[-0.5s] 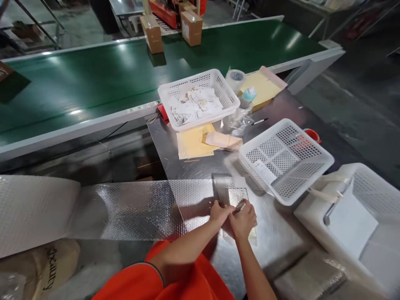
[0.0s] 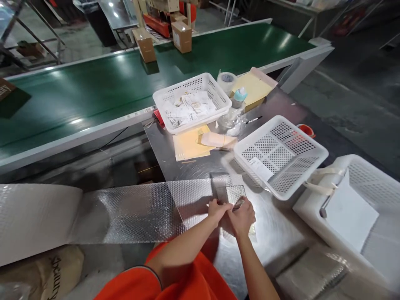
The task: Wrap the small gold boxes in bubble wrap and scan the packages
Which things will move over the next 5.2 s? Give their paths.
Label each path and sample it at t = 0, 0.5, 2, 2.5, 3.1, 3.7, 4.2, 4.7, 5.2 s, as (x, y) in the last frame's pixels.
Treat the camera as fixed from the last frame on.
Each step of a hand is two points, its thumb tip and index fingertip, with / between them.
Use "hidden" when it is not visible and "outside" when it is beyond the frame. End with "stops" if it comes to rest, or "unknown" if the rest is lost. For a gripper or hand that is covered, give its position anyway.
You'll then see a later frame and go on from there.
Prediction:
small gold boxes: (239, 208) (232, 207) (239, 212) (223, 212) (204, 210) (238, 211) (221, 212) (204, 214) (228, 211)
bubble wrap sheet: (156, 210) (154, 210) (154, 212) (140, 214) (137, 213) (150, 213) (141, 218) (140, 216) (149, 216)
right hand: (230, 203)/(242, 197) (224, 207)/(237, 198) (229, 210)/(244, 194) (209, 210)/(213, 196) (191, 212)/(198, 197) (229, 213)/(244, 195) (210, 218)/(214, 205) (191, 220)/(202, 206) (218, 218)/(230, 202)

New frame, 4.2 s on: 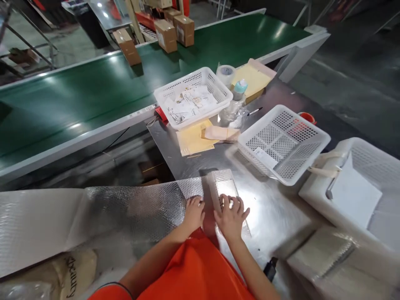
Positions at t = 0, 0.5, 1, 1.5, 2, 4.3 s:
small gold boxes: (230, 203) (214, 206) (236, 202) (249, 202) (227, 202) (229, 204)
bubble wrap sheet: (153, 212) (152, 211) (161, 211) (156, 213) (156, 212) (212, 205)
black utility knife: (269, 271) (269, 271) (269, 271) (269, 271) (269, 271) (260, 271)
left hand: (202, 213)/(205, 204) (190, 207)/(195, 196) (219, 214)/(216, 195) (206, 221)/(211, 203) (200, 215)/(203, 201) (177, 188)/(180, 184)
right hand: (220, 208)/(223, 196) (202, 211)/(212, 197) (228, 208)/(239, 191) (235, 205)/(249, 192) (220, 210)/(219, 193) (262, 278)/(268, 277)

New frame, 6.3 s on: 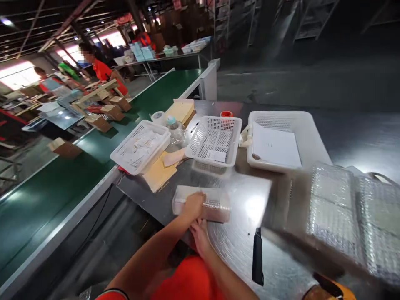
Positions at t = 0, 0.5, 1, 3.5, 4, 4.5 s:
small gold boxes: (203, 204) (202, 207) (205, 206) (210, 178) (211, 170) (202, 195)
bubble wrap sheet: (203, 204) (201, 207) (203, 207) (208, 178) (210, 169) (201, 195)
yellow tape dispenser: (328, 291) outside outside (207, 209) (207, 196) (203, 205)
left hand: (201, 206)/(206, 199) (196, 216)/(199, 202) (193, 213)/(199, 206) (195, 173)/(201, 165) (199, 177)/(213, 162) (191, 192)/(204, 179)
right hand: (194, 220)/(194, 210) (296, 291)/outside outside (204, 208)/(202, 214) (205, 196)/(203, 201) (203, 209)/(201, 216)

